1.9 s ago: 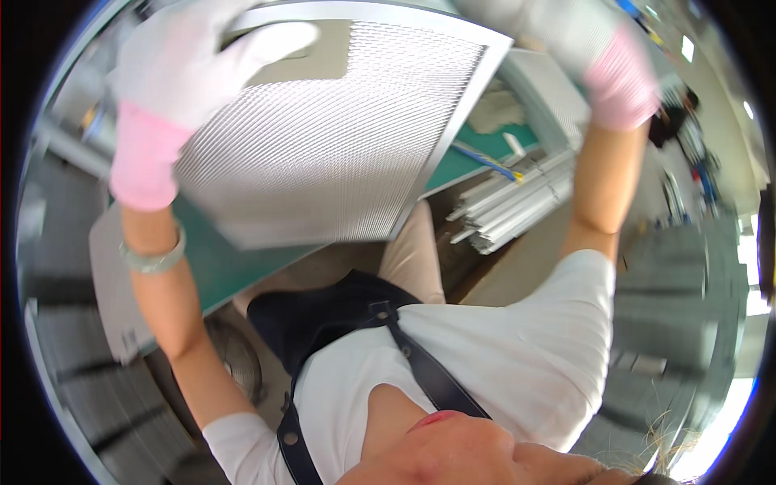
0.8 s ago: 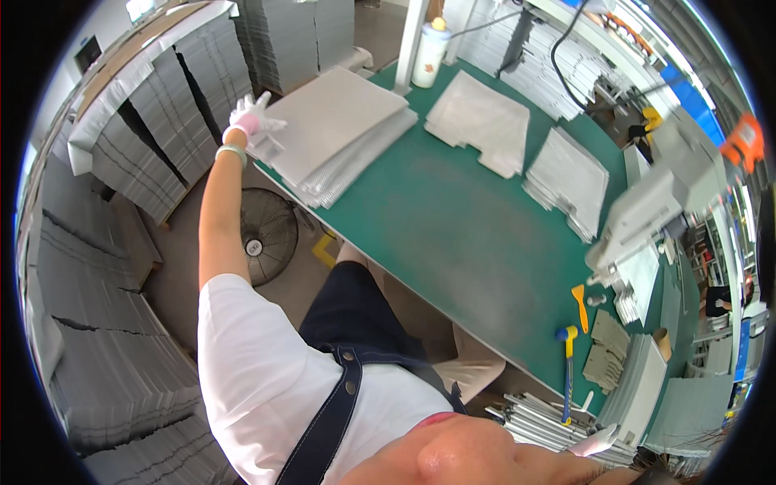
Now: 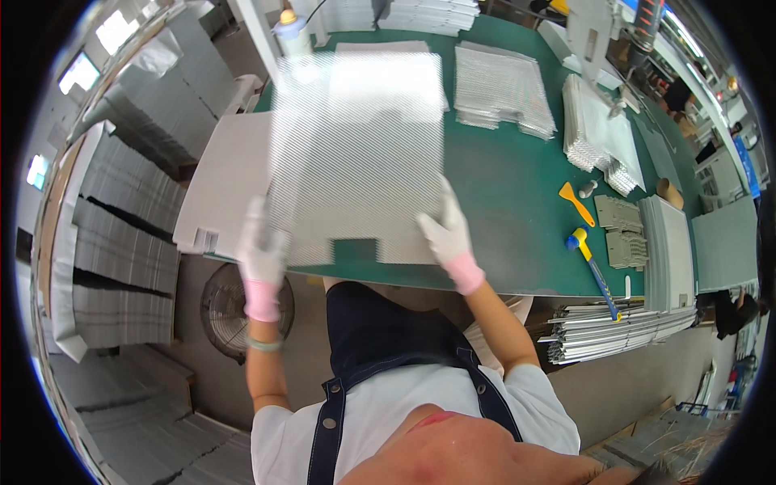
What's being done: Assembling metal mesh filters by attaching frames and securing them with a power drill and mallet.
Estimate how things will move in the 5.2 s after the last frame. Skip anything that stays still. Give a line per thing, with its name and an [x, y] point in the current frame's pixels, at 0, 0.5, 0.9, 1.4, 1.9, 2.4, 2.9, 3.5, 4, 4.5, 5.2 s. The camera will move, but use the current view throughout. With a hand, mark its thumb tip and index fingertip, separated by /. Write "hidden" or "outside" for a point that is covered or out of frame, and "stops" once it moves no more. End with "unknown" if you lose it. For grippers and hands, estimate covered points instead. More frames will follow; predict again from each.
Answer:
notched metal mesh sheet: [358, 164] [446, 209] [440, 215] [440, 215] hidden hidden hidden hidden hidden hidden hidden
notched metal mesh sheet: [501, 82] [501, 82] [384, 43] [450, 203] [438, 213] stops
left hand: [280, 235]/[258, 195] [398, 269]/[399, 245] [401, 273]/[401, 250] [399, 209]/[377, 170] [386, 233]/[368, 195] [387, 239]/[370, 200] [386, 235]/[364, 189] [438, 122]/[430, 113] [409, 119]/[404, 106] [411, 47]/[402, 44] [430, 55]/[423, 57]
right hand: [421, 217]/[442, 175] [437, 98]/[458, 80] [435, 65]/[443, 60] [503, 241]/[526, 202] [483, 265]/[509, 219] [483, 268]/[510, 226] [484, 264]/[515, 226] [540, 272]/[545, 255] [539, 267]/[541, 252] [616, 190]/[610, 179] [652, 157]/[642, 154]

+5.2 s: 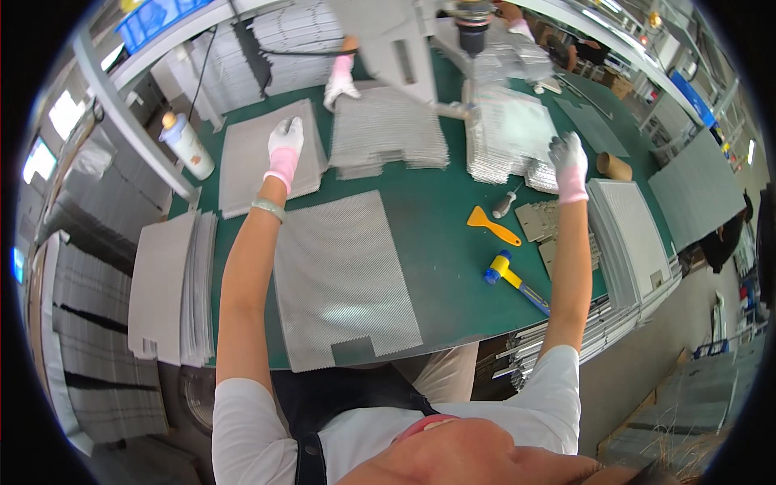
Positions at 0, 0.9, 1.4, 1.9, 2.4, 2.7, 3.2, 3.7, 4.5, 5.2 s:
notched metal mesh sheet: hidden hidden hidden hidden [397, 106] [397, 106] [397, 106] [396, 99] [396, 89] [344, 281]
left hand: [293, 119]/[292, 121] [262, 156]/[261, 152] [238, 161]/[239, 158] [250, 164]/[251, 162] [306, 120]/[299, 116] [341, 105]/[327, 96] [328, 95]/[316, 79] [288, 97]/[291, 97] [308, 103]/[336, 109] [297, 320]/[265, 281]
right hand: [570, 131]/[559, 132] [589, 202]/[578, 193] [594, 232]/[581, 219] [580, 232]/[569, 221] [540, 166]/[527, 158] [453, 88]/[454, 87] [444, 74]/[438, 71] [477, 90]/[471, 77] [479, 112]/[480, 103] [402, 320]/[424, 262]

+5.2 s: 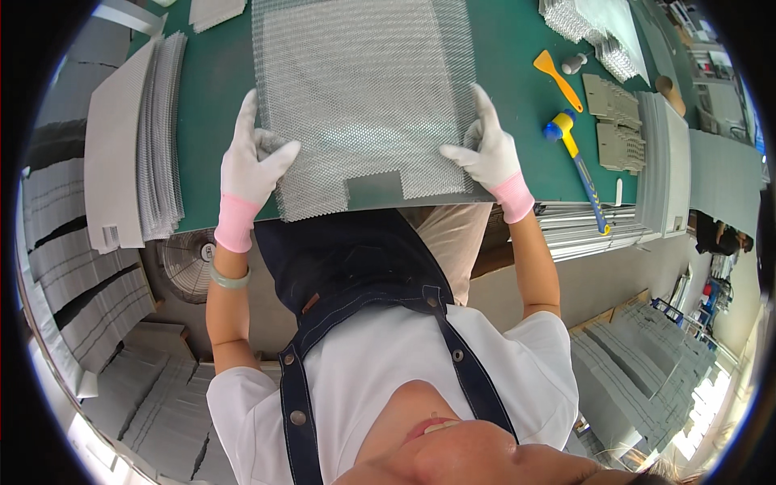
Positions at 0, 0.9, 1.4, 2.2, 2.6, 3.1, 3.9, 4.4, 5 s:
notched metal mesh sheet: [366, 91] [357, 98] [358, 94] [360, 97] [362, 104] [354, 102] [342, 79] stops
left hand: [294, 143]/[250, 94] [298, 155]/[256, 107] [298, 153]/[261, 102] [292, 151]/[265, 108] [289, 149]/[272, 108] [303, 152]/[328, 125] [355, 202]/[348, 129] outside outside
right hand: [437, 153]/[478, 88] [436, 151]/[466, 88] [436, 149]/[467, 89] [434, 147]/[462, 96] [431, 148]/[465, 91] [429, 147]/[418, 114] [402, 190]/[384, 131] [411, 179]/[388, 134] outside

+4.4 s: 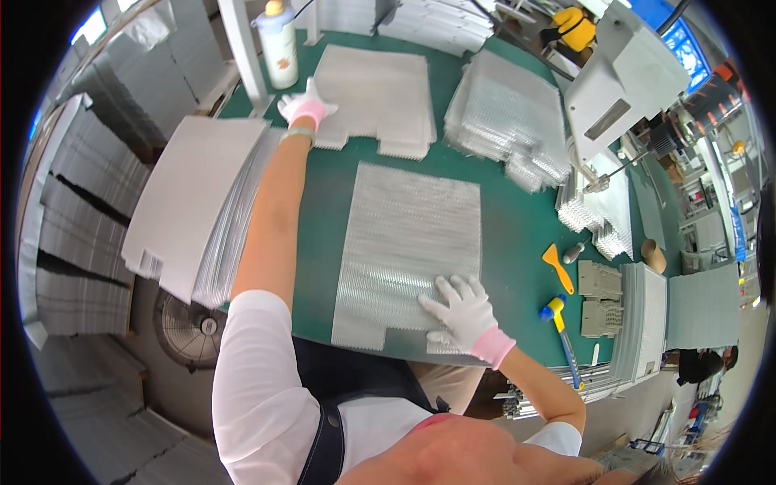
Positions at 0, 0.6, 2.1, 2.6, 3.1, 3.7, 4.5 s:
notched metal mesh sheet: [370, 95] [372, 48] [408, 266] [413, 263] [412, 261] [414, 253] [414, 253]
left hand: [335, 108]/[309, 80] [311, 68]/[302, 48] [344, 303]/[324, 248] [348, 305]/[335, 247] [346, 298]/[332, 239] [381, 345]/[399, 296] [388, 340]/[403, 294]
right hand: [431, 337]/[423, 299] [432, 168]/[461, 122] [452, 326]/[484, 278] [457, 325]/[488, 280] [464, 317]/[492, 275] [424, 343]/[414, 301] [424, 189]/[432, 162]

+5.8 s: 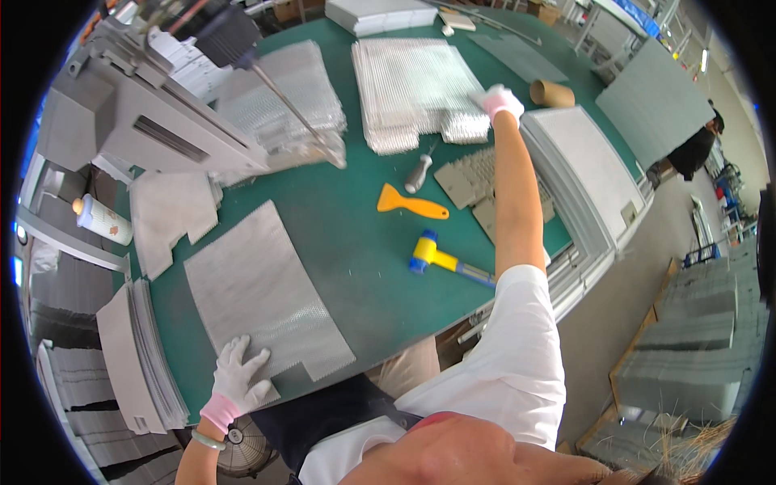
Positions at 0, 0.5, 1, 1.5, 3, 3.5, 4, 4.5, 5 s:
coarse corrugated mesh sheet: [418, 82] [422, 113] [248, 325] [250, 318] [268, 306] [257, 302] [262, 299] [275, 290] [251, 293]
left hand: [264, 388]/[264, 357] [247, 358]/[246, 331] [229, 361]/[196, 332] [240, 360]/[208, 333] [262, 351]/[223, 324] [254, 345]/[220, 318] [262, 344]/[224, 312] [275, 343]/[234, 308] [254, 333]/[227, 305]
right hand: [470, 90]/[495, 91] [510, 119]/[510, 98] [332, 337]/[336, 267] [333, 339]/[337, 273] [359, 313]/[353, 251] [351, 307]/[343, 247] [364, 299]/[353, 240] [385, 296]/[375, 234] [354, 304]/[323, 275]

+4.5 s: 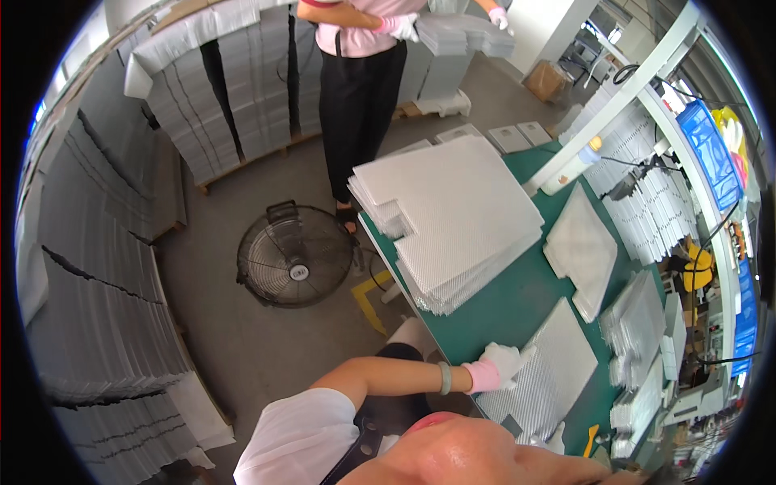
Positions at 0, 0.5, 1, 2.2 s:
left hand: [507, 385]/[529, 342] [520, 370]/[547, 349] [572, 256]/[575, 238] [486, 347]/[497, 338]
right hand: [531, 439]/[566, 420] [533, 427]/[552, 404] [508, 421]/[543, 401] [519, 409]/[545, 392]

